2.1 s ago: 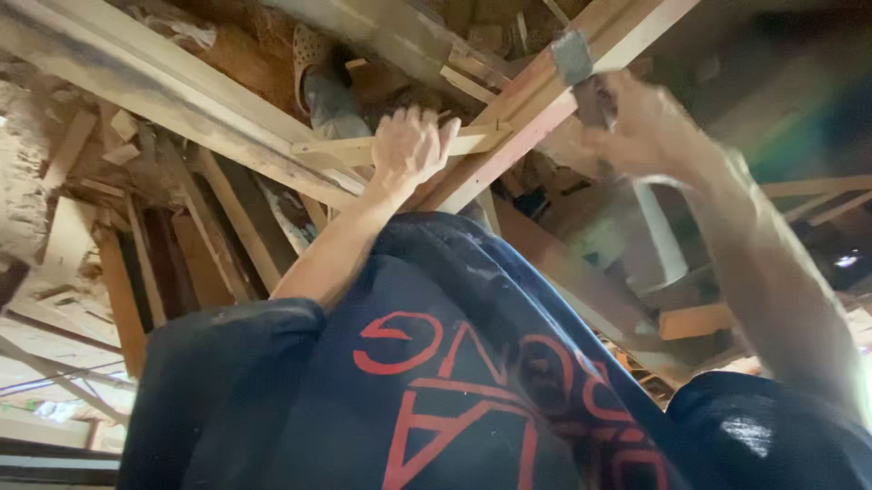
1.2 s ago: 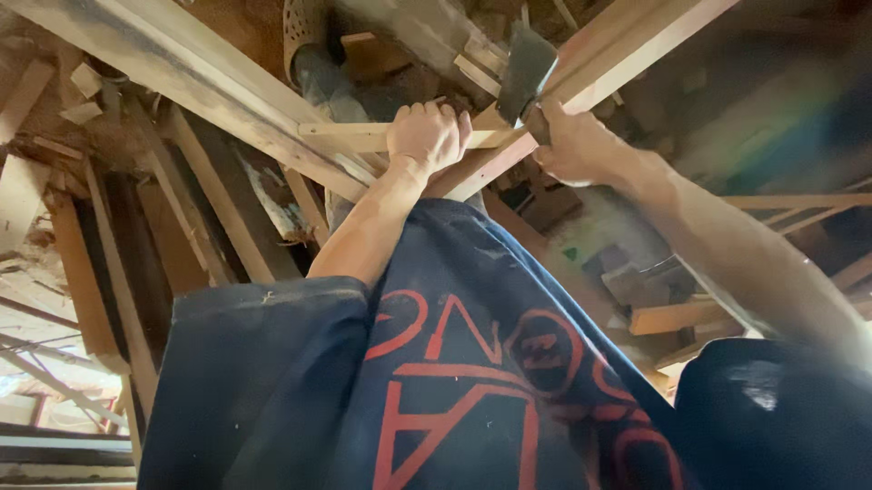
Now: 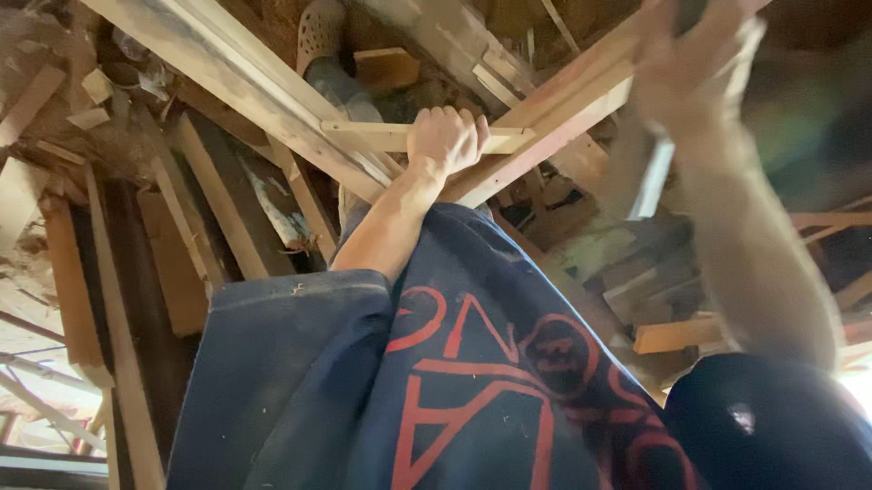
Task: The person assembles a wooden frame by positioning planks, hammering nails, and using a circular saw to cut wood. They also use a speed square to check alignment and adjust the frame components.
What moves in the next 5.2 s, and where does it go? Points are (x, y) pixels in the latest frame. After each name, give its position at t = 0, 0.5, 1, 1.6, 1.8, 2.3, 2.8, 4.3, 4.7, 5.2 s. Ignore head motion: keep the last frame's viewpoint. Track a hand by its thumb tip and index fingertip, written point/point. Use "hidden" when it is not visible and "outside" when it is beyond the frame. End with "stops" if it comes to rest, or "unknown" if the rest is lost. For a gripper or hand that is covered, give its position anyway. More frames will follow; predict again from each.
hatchet with wooden handle: (665, 88) (659, 101) (621, 120) (558, 159) (541, 175) (364, 223) outside outside outside hidden
left hand: (483, 122)/(460, 137) (485, 118)/(467, 124) (486, 116)/(468, 116) (484, 116)/(465, 112) (488, 139)/(470, 132) (317, 199)/(304, 194) (55, 231)/(90, 232) outside outside unknown
right hand: (631, 70)/(663, 25) (626, 69)/(663, 31) (576, 115)/(616, 75) (539, 168)/(536, 142) (517, 167)/(520, 133) (359, 236)/(361, 227) outside outside outside outside

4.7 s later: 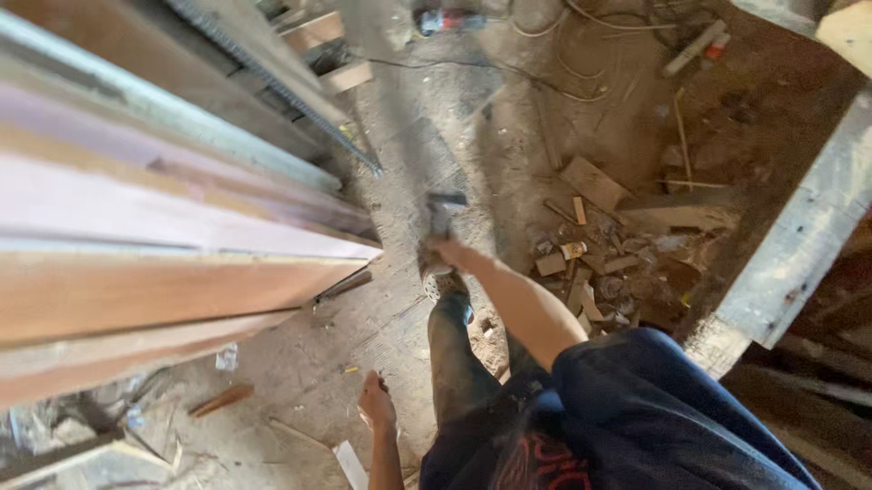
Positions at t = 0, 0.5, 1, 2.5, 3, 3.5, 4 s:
hatchet with wooden handle: (439, 229) (434, 118) hidden hidden hidden hidden hidden
left hand: (370, 366)/(386, 377) (410, 199)/(401, 230) (458, 12)/(438, 40) outside outside outside outside
right hand: (429, 247)/(431, 250) (543, 158)/(539, 157) outside outside outside outside outside

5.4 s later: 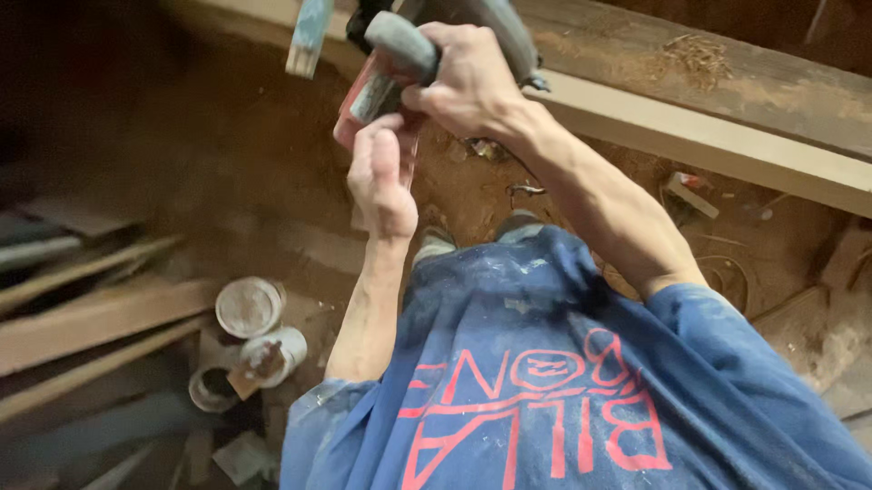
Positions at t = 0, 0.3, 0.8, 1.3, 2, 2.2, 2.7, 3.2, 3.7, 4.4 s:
red and grey circular saw: (425, 68) (432, 35) (438, 70) (415, 105) (441, 113) (442, 104) (437, 101) (420, 108) (419, 97) (437, 101)
left hand: (378, 141)/(397, 128) (416, 48)/(421, 31) (453, 67)/(433, 69) (433, 92)/(376, 73) (454, 113)/(416, 105) (461, 102)/(411, 89) (444, 64)/(418, 54) (405, 93)/(396, 80) (403, 86)/(397, 71) (429, 82)/(409, 77)
right hand: (410, 94)/(400, 51) (416, 57)/(413, 28) (536, 42)/(519, 77) (505, 109)/(516, 127) (523, 126)/(537, 43) (516, 145)/(525, 57) (524, 137)/(523, 63) (522, 137)/(520, 63) (523, 134)/(519, 64) (531, 110)/(533, 42)

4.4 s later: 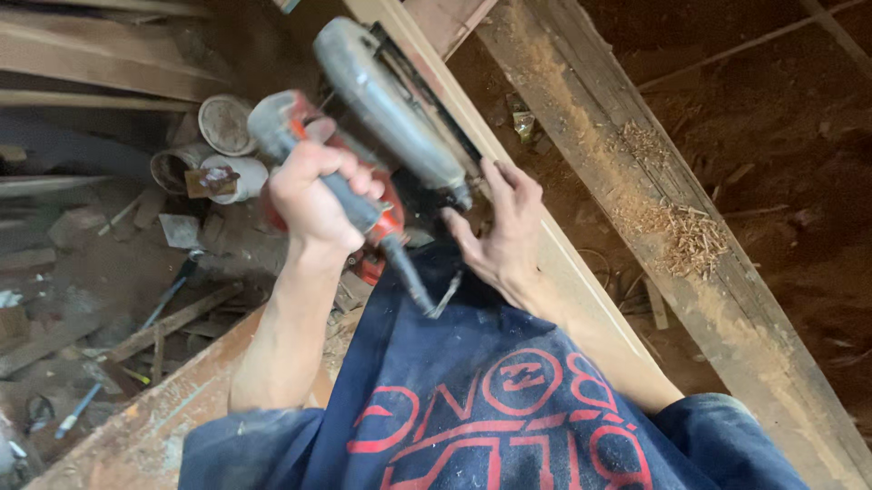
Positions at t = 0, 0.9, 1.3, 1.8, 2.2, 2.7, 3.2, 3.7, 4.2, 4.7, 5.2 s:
red and grey circular saw: (361, 150) (363, 164) (361, 138) (345, 138) (358, 138) (279, 37) (282, 37) (272, 14) (269, 12) (272, 8) (266, 3)
left hand: (327, 151)/(334, 117) (353, 117)/(366, 149) (350, 127)/(353, 163) (347, 145)/(357, 170) (282, 137)/(298, 182) outside outside outside outside outside outside
right hand: (449, 214)/(488, 159) (473, 197)/(474, 176) (484, 168)/(510, 186) (385, 226)/(392, 188) (277, 182)/(305, 137) (180, 98)/(231, 68) (149, 33)/(197, 8) (143, 3)/outside outside outside outside

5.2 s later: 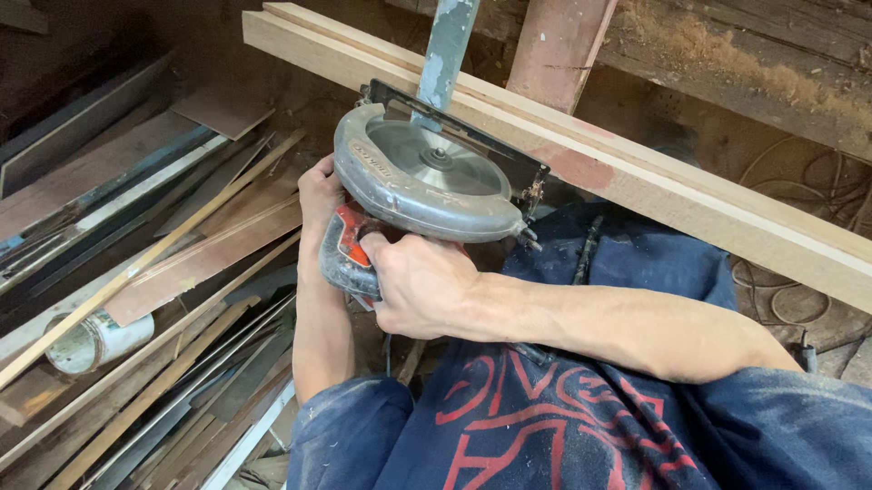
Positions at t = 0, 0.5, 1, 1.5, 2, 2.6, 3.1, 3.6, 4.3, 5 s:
red and grey circular saw: (416, 200) (378, 178) (371, 194) (781, 400) outside outside outside outside outside outside
left hand: (350, 164)/(354, 150) (330, 154)/(333, 143) (297, 162)/(300, 145) (469, 107)/(468, 71) outside outside outside outside outside outside
right hand: (380, 297)/(383, 252) (359, 280)/(344, 248) (365, 305)/(331, 259) (670, 451)/(709, 354) outside outside outside outside outside outside

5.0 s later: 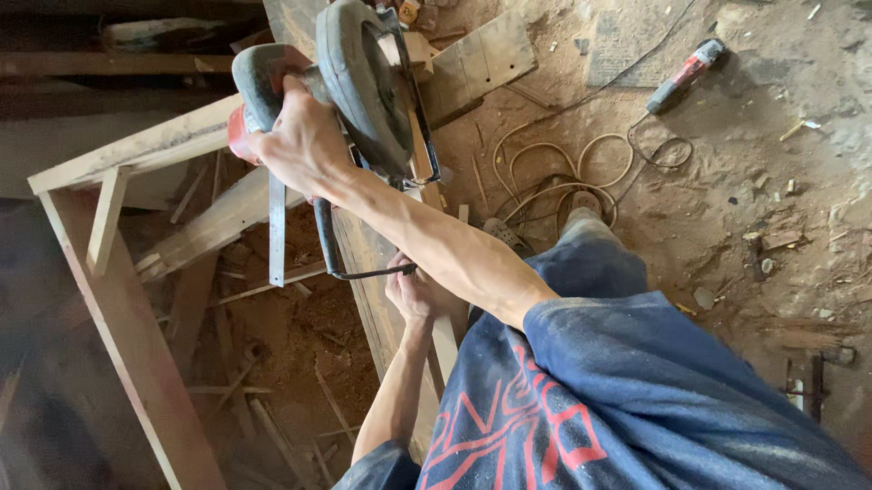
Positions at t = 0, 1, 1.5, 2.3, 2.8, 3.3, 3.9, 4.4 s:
red and grey circular saw: (334, 102) (326, 98) (324, 90) (329, 86) (330, 82) (328, 74) (318, 57) (286, 17)
right hand: (242, 139)/(268, 114) (239, 129)/(265, 101) (237, 125)/(265, 100) (239, 123)/(265, 95) (247, 114)/(265, 86) (235, 110)/(273, 124) (233, 82)/(270, 98) (237, 27)/(258, 44)

